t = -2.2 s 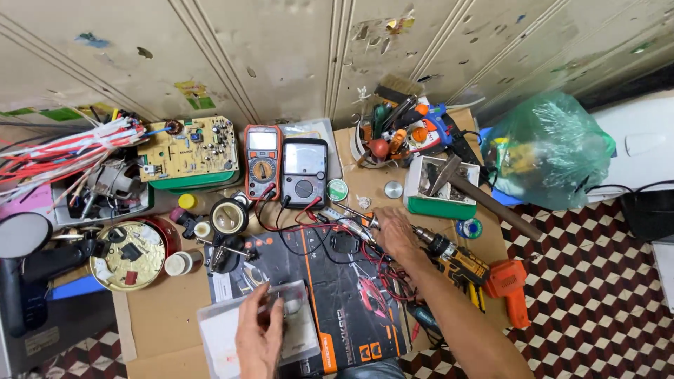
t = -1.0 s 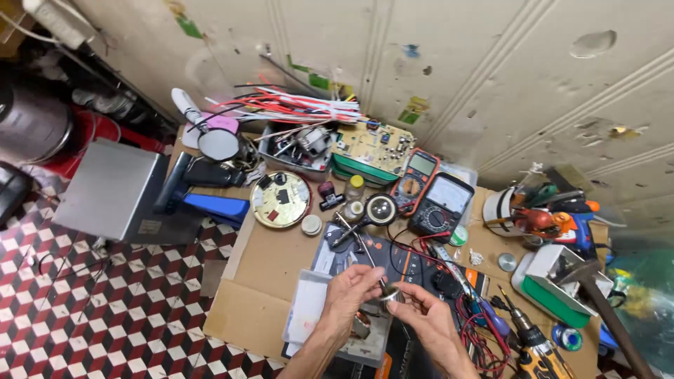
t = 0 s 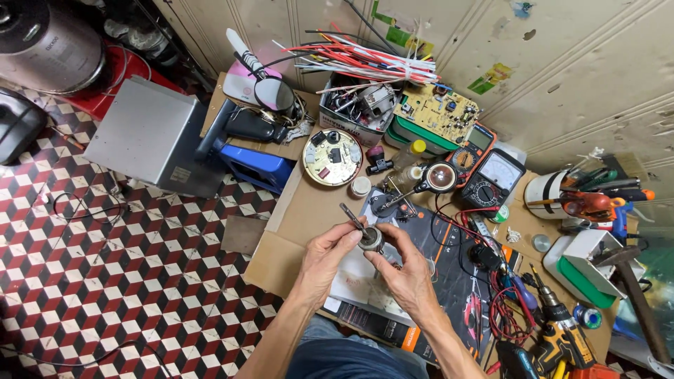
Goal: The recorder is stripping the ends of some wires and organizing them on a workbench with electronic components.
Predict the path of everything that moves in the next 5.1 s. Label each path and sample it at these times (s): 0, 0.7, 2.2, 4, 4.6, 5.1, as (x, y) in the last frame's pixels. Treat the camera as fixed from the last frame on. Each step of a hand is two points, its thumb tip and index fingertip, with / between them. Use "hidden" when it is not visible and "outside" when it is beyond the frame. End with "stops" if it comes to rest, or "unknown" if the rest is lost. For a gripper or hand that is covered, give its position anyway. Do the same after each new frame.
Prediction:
metal motor rotor with shaft: (370, 238) (367, 243) (396, 250) (265, 118) hidden hidden
left hand: (356, 236)/(364, 222) (345, 232)/(351, 223) (340, 213)/(347, 212) (268, 134)/(276, 140) (290, 133)/(292, 137) (289, 163)/(315, 180)
right hand: (367, 255)/(378, 226) (363, 255)/(382, 234) (389, 261)/(413, 237) unknown

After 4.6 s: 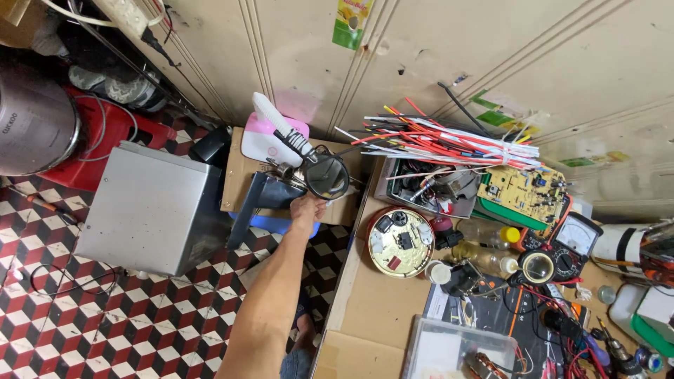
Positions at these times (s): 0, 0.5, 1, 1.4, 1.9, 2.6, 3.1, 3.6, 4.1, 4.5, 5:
clear plastic tray: (459, 354) (459, 354) (459, 354) (459, 354) (459, 354) (459, 354) (459, 354) (431, 348) (424, 342) (427, 352) (427, 352)
copper motor coil with lead wires: (487, 367) (487, 367) (487, 367) (487, 367) (487, 367) (487, 367) (487, 367) (487, 367) (487, 367) outside outside
small white scraps: (575, 296) (575, 296) (575, 296) (575, 296) (575, 296) (569, 364) outside hidden hidden hidden hidden
left hand: (317, 191)/(320, 194) (358, 275)/(379, 278) (525, 375)/outside outside outside outside outside outside (436, 313)/(430, 315) (488, 373)/(476, 362) outside/(505, 370)

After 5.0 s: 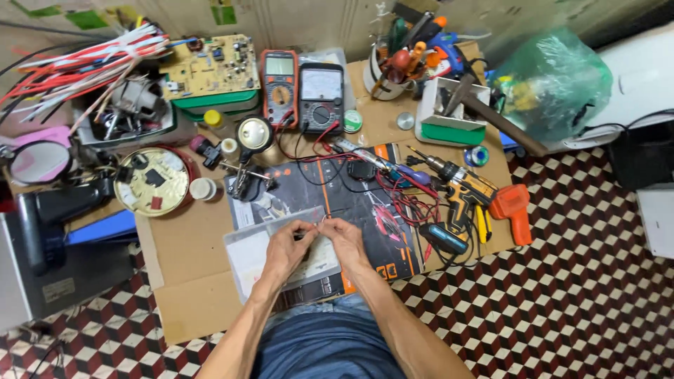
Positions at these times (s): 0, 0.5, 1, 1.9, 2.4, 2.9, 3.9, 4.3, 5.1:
metal tweezers: hidden hidden hidden hidden (348, 228) (357, 214) (346, 205) (335, 132) (319, 148)
red-handled cutters: hidden hidden hidden hidden (394, 215) (384, 242) (415, 79) (401, 77) (382, 73)
left hand: (315, 231)/(309, 228) (313, 226)/(316, 223) (317, 231)/(323, 226) (306, 222)/(297, 206) (350, 244)/(341, 244) (365, 228)/(365, 220) (346, 219)/(342, 221) (335, 149)/(335, 148) (323, 168)/(328, 159)
right hand: (321, 226)/(318, 225) (358, 225)/(355, 226) (410, 215)/(411, 207) (373, 246)/(377, 241) (390, 225)/(403, 219) (401, 257)/(394, 250) (415, 78)/(409, 78) (398, 78)/(399, 70) (378, 71)/(381, 75)

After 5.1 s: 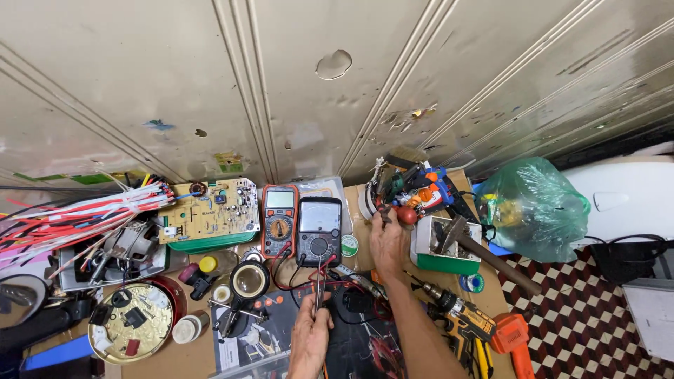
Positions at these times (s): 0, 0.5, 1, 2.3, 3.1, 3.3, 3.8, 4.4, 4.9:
metal tweezers: (319, 286) (337, 294) (350, 193) (343, 218) (373, 226) (380, 228) (398, 232) hidden hidden
red-handled cutters: (381, 214) (402, 237) (387, 227) (393, 244) stops
white cup full of tools: (377, 202) (380, 221) (376, 213) stops
left hand: (323, 311)/(328, 297) (348, 299)/(348, 288) (354, 209)/(356, 193) (354, 231)/(348, 225) (376, 233)/(371, 234) (380, 225)/(374, 224) (395, 231)/(392, 226) (404, 308)/(409, 294) (404, 304)/(411, 291)
right hand: (378, 215)/(380, 215) (403, 244)/(406, 247) (380, 233)/(384, 246) (413, 256)/(436, 223) (435, 344)/(433, 331) (437, 338)/(437, 323) (435, 332)/(435, 313) (428, 321)/(431, 299) (425, 327)/(430, 306)

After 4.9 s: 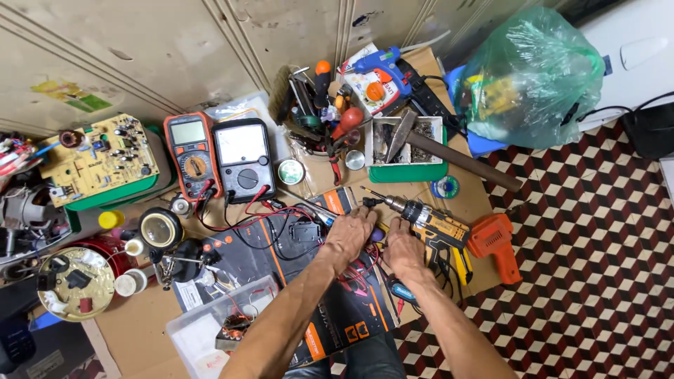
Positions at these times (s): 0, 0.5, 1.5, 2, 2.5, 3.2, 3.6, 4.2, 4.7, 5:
copper motor coil with lead wires: (234, 332) (234, 332) (234, 332) (234, 332) (234, 332) (234, 332) (234, 332) (221, 346) stops
purple-handled screwdriver: (374, 232) (316, 222) (305, 136) (311, 133) stops
yellow-handled wire stripper: (383, 227) (383, 250) (365, 263) (371, 270) (349, 300) (324, 340) (349, 329) (333, 353) (288, 303) (294, 290)
left hand: (363, 231)/(371, 216) (329, 232)/(323, 207) (308, 144)/(307, 127) (326, 179)/(308, 142) (341, 322)/(355, 331) (250, 316)/(240, 302) (256, 322)/(236, 309) (265, 322)/(264, 315) (258, 339)/(262, 327) (258, 333)/(262, 326)
right hand: (391, 252)/(396, 229) (389, 257)/(393, 251) (383, 287)/(384, 275) (395, 282)/(394, 270) (347, 329)/(327, 320) (318, 348)/(313, 337) (341, 336)/(332, 326) (326, 364)/(320, 352) (274, 313)/(276, 311) (281, 297)/(283, 298)

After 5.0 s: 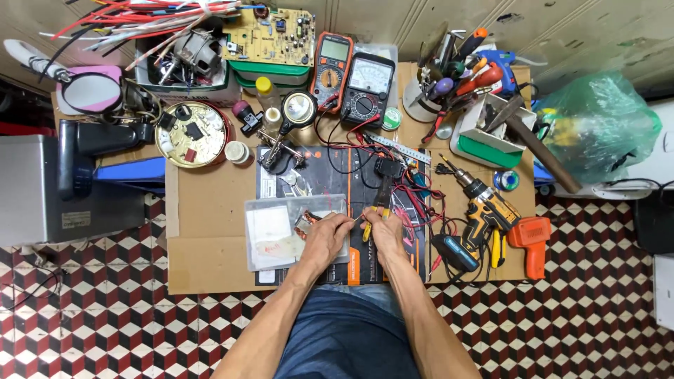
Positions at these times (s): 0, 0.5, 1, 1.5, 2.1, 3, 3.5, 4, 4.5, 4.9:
yellow-handled wire stripper: (378, 208) (378, 197) (386, 208) (364, 232) (363, 220) (363, 220) (364, 221) (363, 222) (372, 220) (363, 228)
left hand: (350, 225)/(350, 223) (351, 221)/(350, 221) (349, 216)/(350, 214) (351, 209)/(351, 211) (354, 211)/(354, 214) (353, 212)/(355, 213) (353, 213)/(355, 213) (352, 213)/(353, 215) (353, 215)/(354, 219) (348, 210)/(348, 213)
right hand: (366, 210)/(364, 213) (367, 202)/(368, 208) (372, 207)/(370, 221) (360, 238)/(357, 246) (358, 227)/(356, 228) (360, 227)/(359, 218) (361, 226)/(365, 219) (360, 228)/(359, 219) (369, 225)/(368, 232) (360, 240)/(360, 226)

